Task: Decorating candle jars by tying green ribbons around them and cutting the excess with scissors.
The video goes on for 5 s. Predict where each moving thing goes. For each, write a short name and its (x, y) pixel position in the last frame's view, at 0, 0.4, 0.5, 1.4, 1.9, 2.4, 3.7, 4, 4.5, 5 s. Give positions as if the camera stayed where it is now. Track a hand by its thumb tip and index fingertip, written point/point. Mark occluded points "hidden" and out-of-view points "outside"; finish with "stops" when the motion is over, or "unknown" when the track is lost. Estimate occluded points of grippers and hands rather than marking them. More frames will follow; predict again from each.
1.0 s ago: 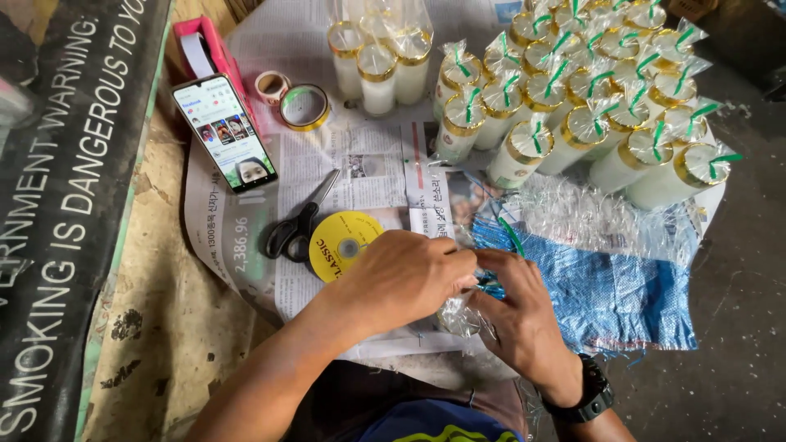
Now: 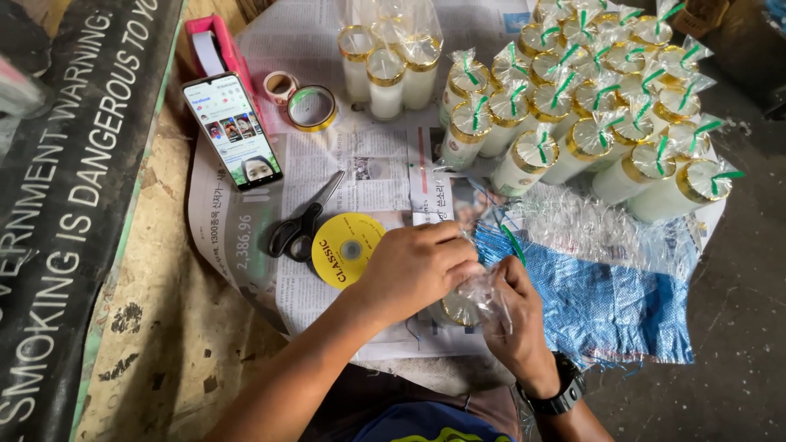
gold-rimmed candle jar in clear plastic wrap: (464, 304) (467, 292) (464, 288) (484, 301) (490, 277) (475, 290) (465, 291) (469, 300) (477, 305) (475, 298)
thin blue plastic string: hidden hidden hidden hidden hidden hidden (477, 273) (476, 270) (483, 298) (486, 282)
left hand: (482, 266)/(467, 265) (435, 289)/(438, 297) (439, 311)/(445, 322) (452, 315)/(441, 324) (498, 325)/(504, 314) (492, 335)/(480, 332) (389, 245)/(389, 236) (475, 285)/(463, 277) (483, 286)/(480, 279) (479, 288)/(475, 280)
right hand: (483, 297)/(473, 301) (502, 267)/(487, 272) (493, 266)/(479, 264) (506, 292)/(507, 296) (488, 280)/(475, 290) (482, 275)/(506, 292) (477, 287)/(473, 289) (478, 286)/(476, 282) (488, 282)/(483, 273) (496, 287)/(492, 282)

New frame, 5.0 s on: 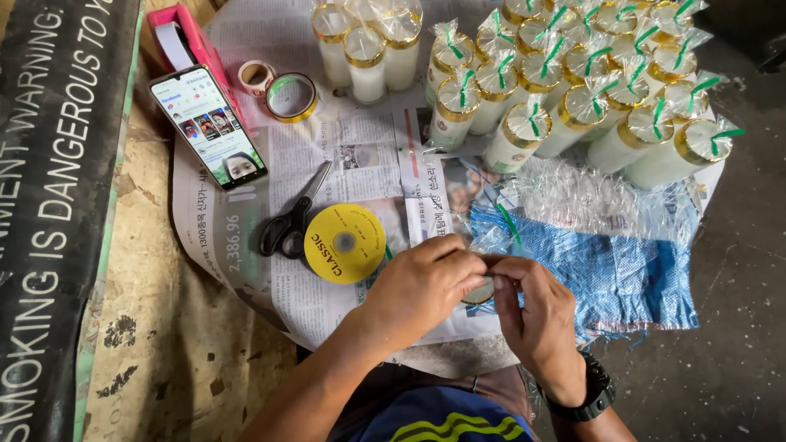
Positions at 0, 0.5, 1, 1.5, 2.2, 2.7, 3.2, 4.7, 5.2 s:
thin blue plastic string: (486, 273) (481, 274) (484, 280) (481, 293) (487, 289) (479, 307) (468, 271) (498, 283) (489, 285)
left hand: (479, 279)/(475, 271) (477, 277)/(469, 280) (484, 280)/(471, 285) (471, 260)/(448, 258) (472, 248)/(449, 252) (476, 242)/(447, 242) (459, 264)/(458, 259) (497, 281)/(481, 278) (486, 277)/(474, 288)
right hand: (497, 277)/(493, 272) (483, 288)/(495, 277) (478, 288)/(485, 280) (506, 319)/(506, 328) (527, 312)/(526, 327) (493, 341)/(481, 341) (507, 312)/(478, 295) (508, 285)/(502, 283) (480, 311)/(490, 287)

